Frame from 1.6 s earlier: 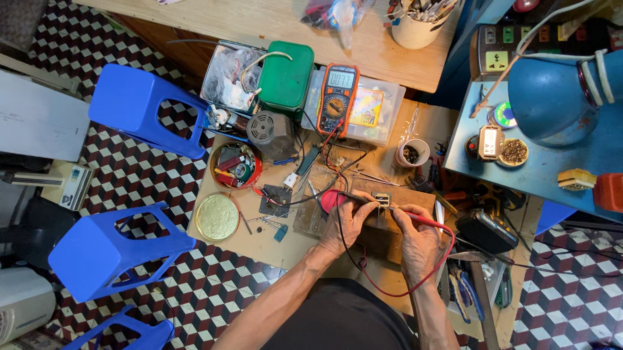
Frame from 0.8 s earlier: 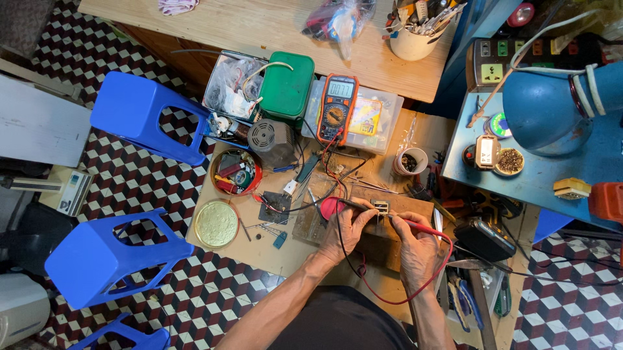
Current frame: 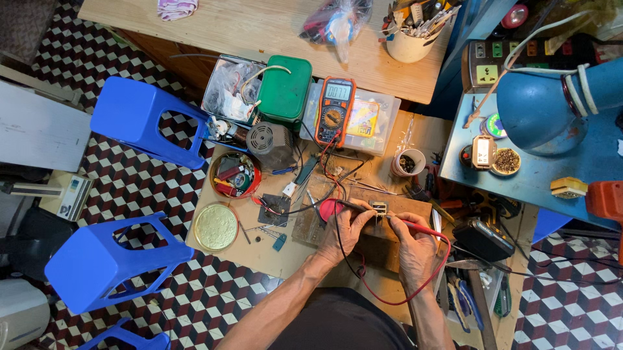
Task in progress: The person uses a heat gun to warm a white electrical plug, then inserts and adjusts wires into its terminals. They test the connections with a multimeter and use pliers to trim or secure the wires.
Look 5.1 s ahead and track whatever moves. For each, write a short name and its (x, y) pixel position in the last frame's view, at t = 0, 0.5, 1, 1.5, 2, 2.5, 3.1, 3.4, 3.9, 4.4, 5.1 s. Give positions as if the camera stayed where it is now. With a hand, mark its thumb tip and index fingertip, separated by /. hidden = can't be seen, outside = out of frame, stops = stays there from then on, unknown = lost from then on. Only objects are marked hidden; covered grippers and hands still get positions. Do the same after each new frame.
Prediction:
black multimeter probe: (353, 205) (354, 205) (364, 210) (378, 226) (377, 225) (364, 217) (356, 206) stops
red multimeter probe: (415, 226) (415, 226) (375, 145) (348, 137) (349, 141) (471, 239) (424, 232) stops
left hand: (369, 213)/(369, 209) (370, 213)/(369, 209) (376, 221)/(378, 213) (388, 232)/(388, 229) (386, 228)/(381, 228) (379, 222)/(380, 217) (375, 212)/(374, 209) stops
right hand: (395, 221)/(398, 215) (397, 219)/(399, 215) (363, 138)/(364, 130) (343, 128)/(342, 119) (345, 132)/(342, 119) (449, 204)/(438, 209) (403, 224)/(408, 219) (401, 223)/(404, 218) stops

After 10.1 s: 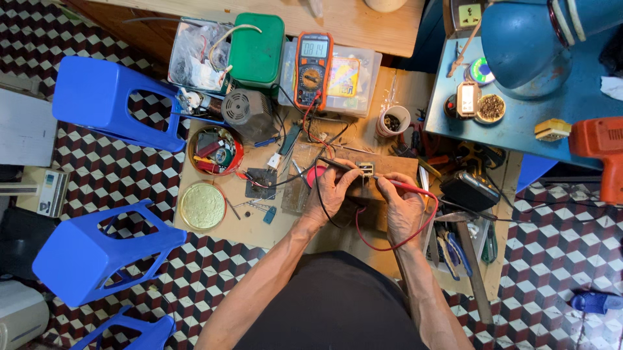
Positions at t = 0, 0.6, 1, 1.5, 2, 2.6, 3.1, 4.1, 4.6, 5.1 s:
black multimeter probe: (340, 165) (338, 162) (292, 176) (302, 176) (286, 171) stops
red multimeter probe: (404, 186) (403, 183) (353, 222) (332, 206) (312, 190) stops
small white plug-like transformer: (366, 169) (366, 169) (366, 169) (366, 169) (374, 178) (422, 150) (432, 150) (392, 178) (380, 157) (385, 153)
hammer with wooden handle: (469, 256) (469, 256) (469, 256) (469, 256) (469, 256) (469, 256) (469, 256) (470, 266) (466, 259) (439, 261)
left hand: (355, 173)/(354, 169) (355, 167)/(354, 164) (311, 176)/(310, 173) (310, 180)/(302, 166) (389, 196)/(371, 173) (404, 176)/(405, 156) (416, 172)/(413, 154) (377, 182)/(379, 176) (355, 159)/(374, 162) (357, 156)/(378, 162)
right hand: (383, 182)/(387, 175) (383, 177)/(386, 171) (345, 223)/(347, 212) (347, 232)/(353, 220) (391, 222)/(395, 215) (420, 185)/(416, 171) (428, 185)/(424, 173) (459, 264)/(472, 260) (458, 262)/(471, 257) (423, 260)/(428, 261)

